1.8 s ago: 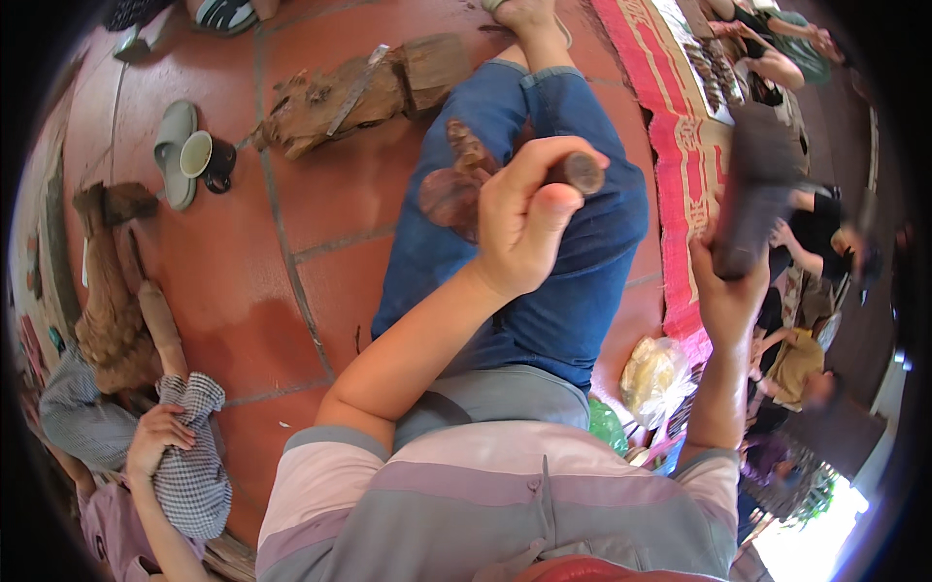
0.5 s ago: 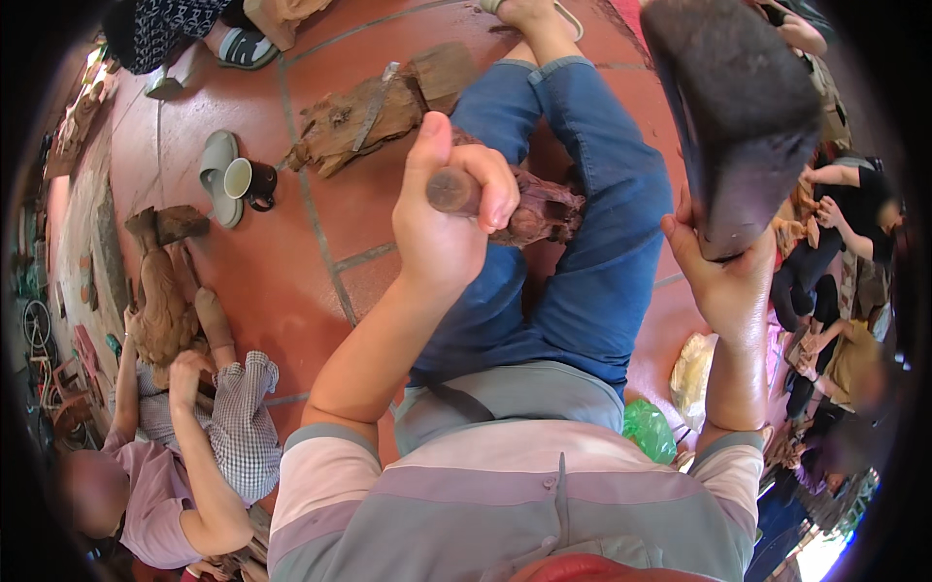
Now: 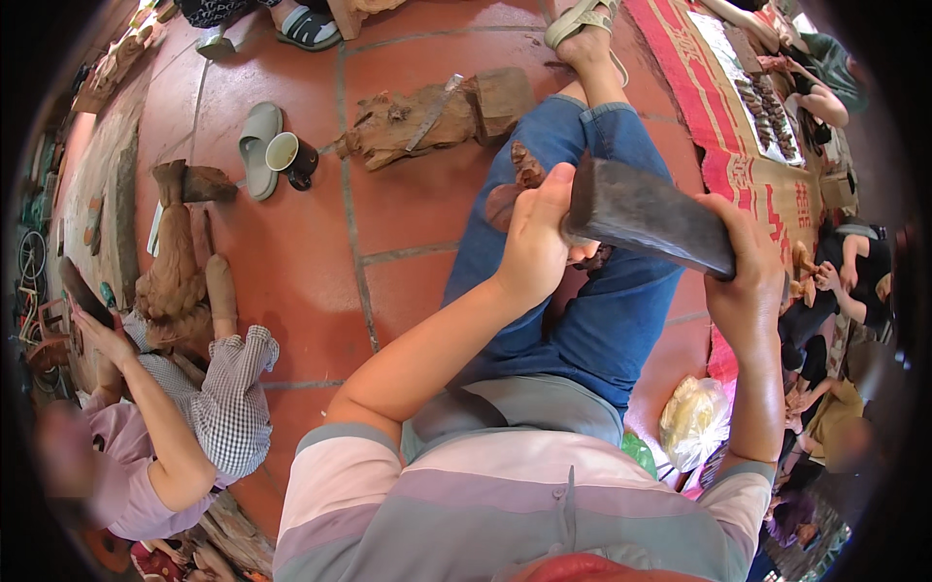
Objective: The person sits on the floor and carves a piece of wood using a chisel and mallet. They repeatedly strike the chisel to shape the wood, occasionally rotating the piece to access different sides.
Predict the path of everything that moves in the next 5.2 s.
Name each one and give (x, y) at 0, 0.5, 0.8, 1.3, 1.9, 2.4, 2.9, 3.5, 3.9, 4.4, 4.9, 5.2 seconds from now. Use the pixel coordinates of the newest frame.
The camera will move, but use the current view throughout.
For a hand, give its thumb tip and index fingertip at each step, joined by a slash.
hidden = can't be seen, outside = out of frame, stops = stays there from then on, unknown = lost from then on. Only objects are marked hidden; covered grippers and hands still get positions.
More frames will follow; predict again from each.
wood-handled chisel: (565, 226) hidden hidden hidden hidden (374, 279) (470, 259) (476, 189) (480, 197) (467, 199) stops
dark wooden bar mallet: (651, 218) (688, 266) (689, 263) (695, 268) (675, 283) (678, 281) (643, 254) (607, 210) (616, 228) (673, 271) (662, 271) (663, 271)
reddish carved wooden figure: (536, 207) (536, 207) (536, 207) (536, 207) (536, 207) (536, 207) (562, 227) (547, 186) (567, 203) (559, 196) stops
left hand: (547, 165)/(592, 227) (564, 306)/(546, 243) (598, 296)/(564, 219) (601, 314)/(584, 238) (566, 296)/(557, 223) (404, 209)/(404, 190) (534, 227)/(523, 200) (534, 166)/(520, 155) (525, 156)/(518, 143) (517, 159)/(505, 139) stops
right hand: (714, 255)/(707, 198) (666, 290)/(677, 250) (671, 282)/(679, 245) (675, 282)/(683, 247) (653, 294)/(667, 262) (656, 292)/(667, 259) (629, 260)/(625, 234) (598, 225)/(597, 200) (599, 238)/(597, 211) (668, 269)/(659, 251) (656, 267)/(649, 253) (657, 265)/(650, 252)

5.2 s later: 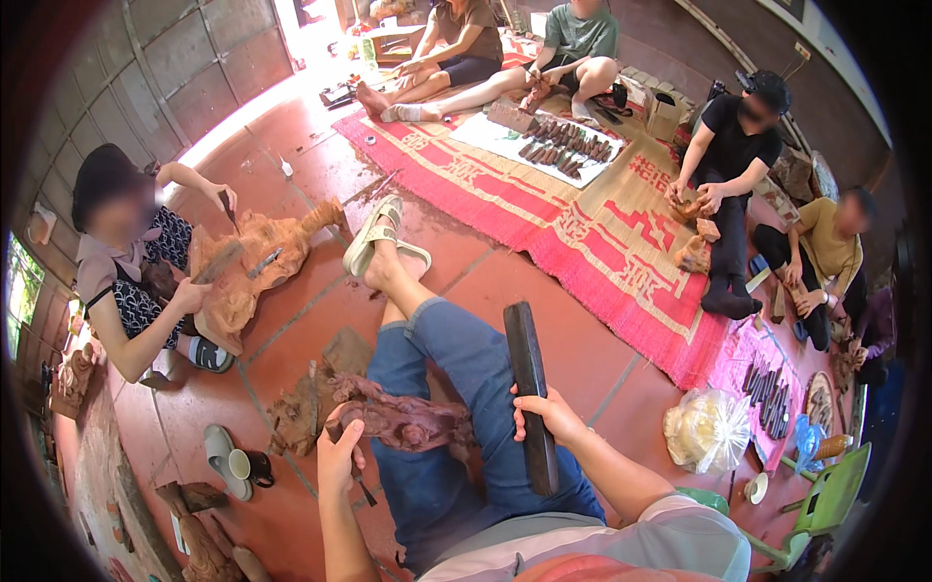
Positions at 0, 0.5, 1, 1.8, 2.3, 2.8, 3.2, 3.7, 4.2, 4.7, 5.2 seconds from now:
wood-handled chisel: (352, 463) (352, 463) (350, 462) (351, 453) (352, 450) (319, 448) hidden hidden hidden (338, 422) (323, 438)
dark wooden bar mallet: (530, 397) (530, 398) (528, 397) (526, 395) (491, 351) (533, 387) (528, 395) (520, 393) (528, 394) stops
left hand: (356, 421)/(350, 405) (356, 421)/(350, 405) (354, 419)/(349, 405) (357, 410)/(353, 395) (359, 411)/(354, 398) (339, 402)/(316, 373) (315, 241)/(298, 236) (448, 267)/(450, 227) (428, 450)/(420, 392) (365, 430)/(348, 389) (349, 408)/(339, 389)

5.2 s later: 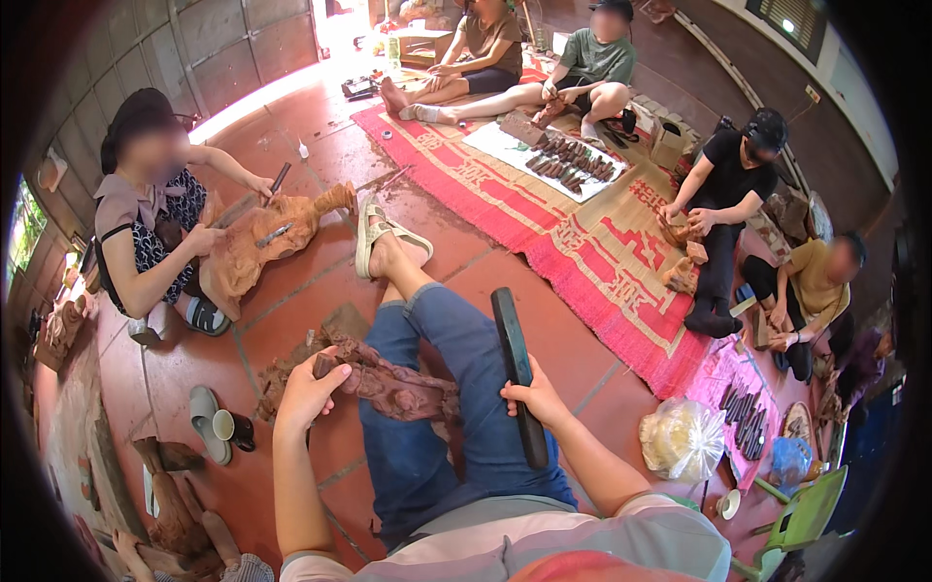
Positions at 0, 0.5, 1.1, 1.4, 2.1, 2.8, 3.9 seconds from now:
wood-handled chisel: (316, 396) (326, 401) (331, 409) (330, 419) (340, 424) (346, 424) (350, 416)
dark wooden bar mallet: (518, 378) (518, 377) (535, 368) (540, 378) (537, 366) (537, 360) (550, 371)
left hand: (346, 368)/(337, 352) (360, 374)/(352, 360) (358, 377)/(355, 366) (359, 381)/(355, 371) (363, 383)/(359, 375) (365, 384)/(363, 378) (367, 381)/(369, 375)
right hand: (504, 392)/(514, 353) (503, 392)/(513, 353) (524, 385)/(521, 363) (531, 389)/(529, 374) (524, 380)/(518, 369) (517, 360)/(520, 353) (528, 374)/(531, 364)

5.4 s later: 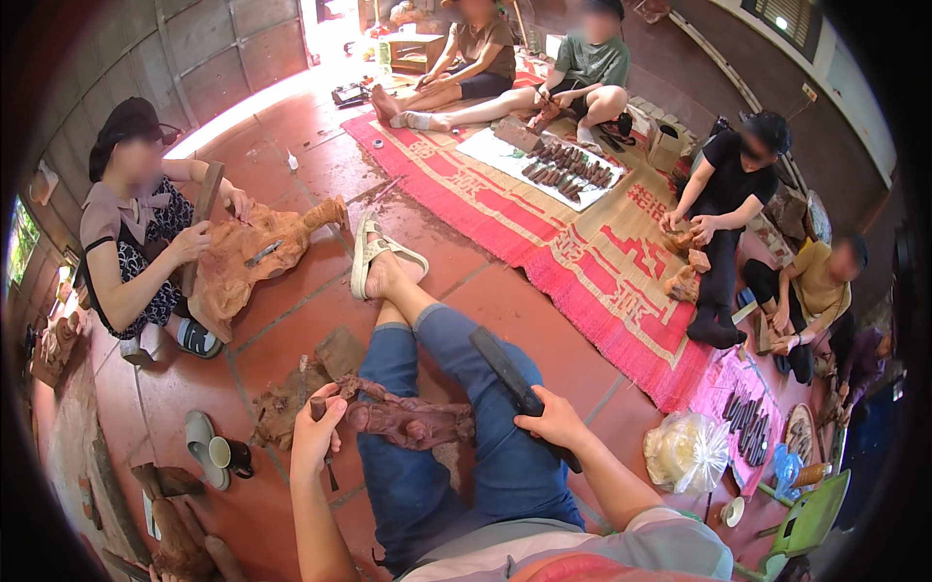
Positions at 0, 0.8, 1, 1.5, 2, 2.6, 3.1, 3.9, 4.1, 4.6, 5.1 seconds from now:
wood-handled chisel: (325, 442) (343, 446) (342, 450) (343, 448) (336, 444) (324, 442) (303, 450) (304, 434) (336, 396) (454, 432) (446, 433)
dark wooden bar mallet: (526, 397) (521, 399) (522, 400) (523, 399) (523, 396) (525, 395) (541, 403) (552, 420) (556, 416) (556, 415) (559, 423)
left hand: (343, 402)/(334, 387) (361, 406)/(364, 400) (358, 407)/(363, 403) (357, 408)/(364, 401) (357, 410)/(366, 402) (350, 407)/(350, 401) (318, 405)/(316, 411) (314, 390)/(312, 384) (349, 407)/(343, 388) (522, 483)/(516, 459) (505, 480)/(493, 482)
right hand: (517, 421)/(525, 397) (514, 420)/(522, 395) (515, 421)/(523, 395) (515, 420)/(525, 392) (515, 420)/(523, 393) (515, 416)/(522, 396) (532, 429)/(530, 402) (538, 444)/(543, 425) (544, 440)/(549, 422) (544, 436)/(556, 415) (552, 440)/(562, 414)

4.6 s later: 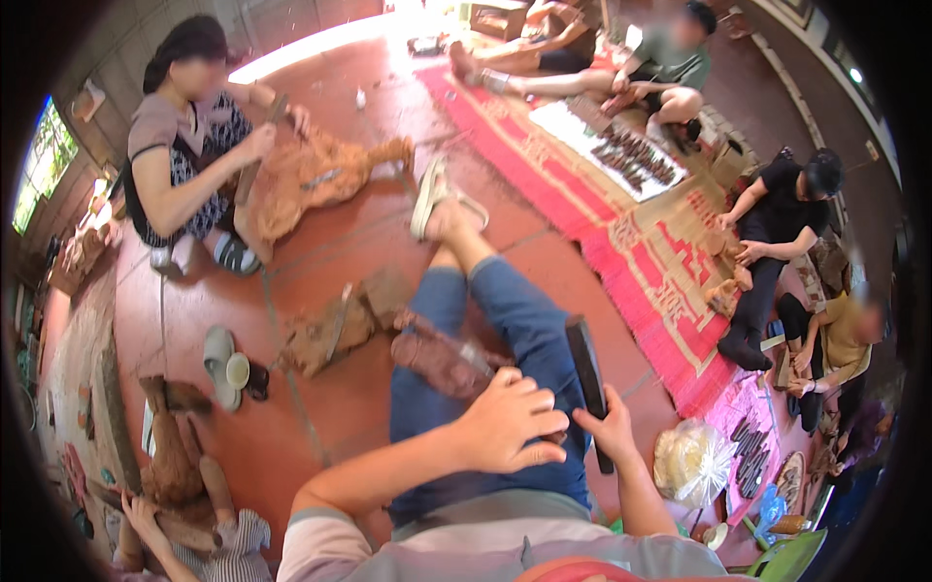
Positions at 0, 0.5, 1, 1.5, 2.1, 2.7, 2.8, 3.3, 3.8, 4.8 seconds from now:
wood-handled chisel: (502, 386) (493, 386) (495, 390) (495, 423) (506, 429) (525, 425) (527, 427) (531, 428) (539, 421) (473, 372)
dark wooden bar mallet: (591, 393) (592, 401) (651, 324) (712, 348) (569, 350) (575, 352) (574, 352) (569, 352) (568, 351) (607, 390)
left hand: (560, 450)/(557, 424) (544, 444)/(529, 444) (536, 443)/(524, 446) (525, 436)/(515, 441) (538, 447)/(530, 452) (551, 438)/(543, 451) (554, 440)/(546, 452) (562, 445)/(552, 457) (564, 439)/(547, 453) (536, 406)/(523, 411)
right hand: (576, 411)/(591, 393) (582, 417)/(596, 393) (641, 327)/(640, 319) (725, 334)/(721, 342) (564, 371)/(569, 350) (559, 365)/(567, 347) (559, 364)/(568, 348) (557, 368)/(569, 350) (553, 368)/(569, 343) (599, 422)/(613, 395)

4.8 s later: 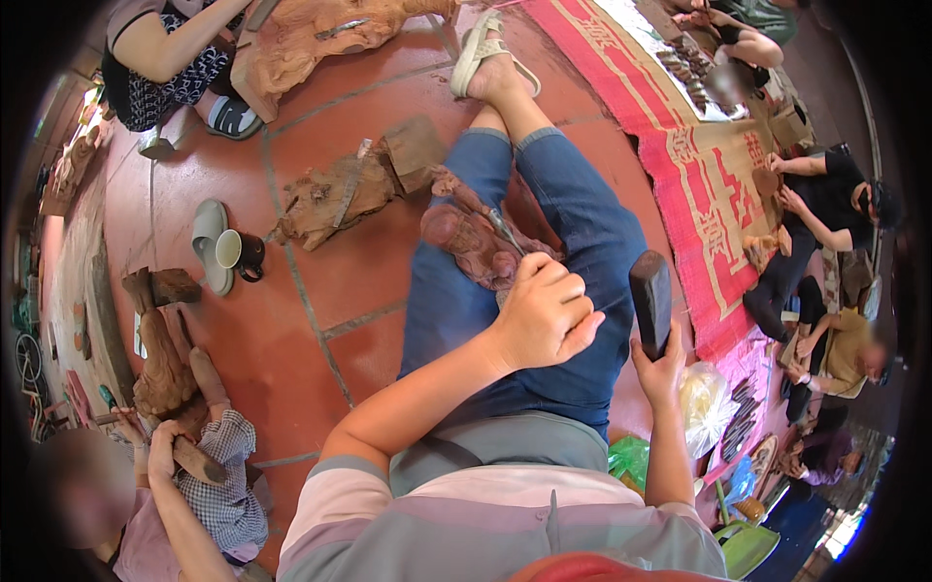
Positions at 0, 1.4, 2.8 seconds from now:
wood-handled chisel: (524, 259) (504, 267) (506, 248)
dark wooden bar mallet: (652, 308) (621, 297) (633, 317)
left hand: (595, 317)/(577, 319) (541, 280)/(538, 301) (563, 282)/(554, 301)
right hand: (637, 343)/(659, 317) (632, 290)/(632, 283) (642, 286)/(650, 280)

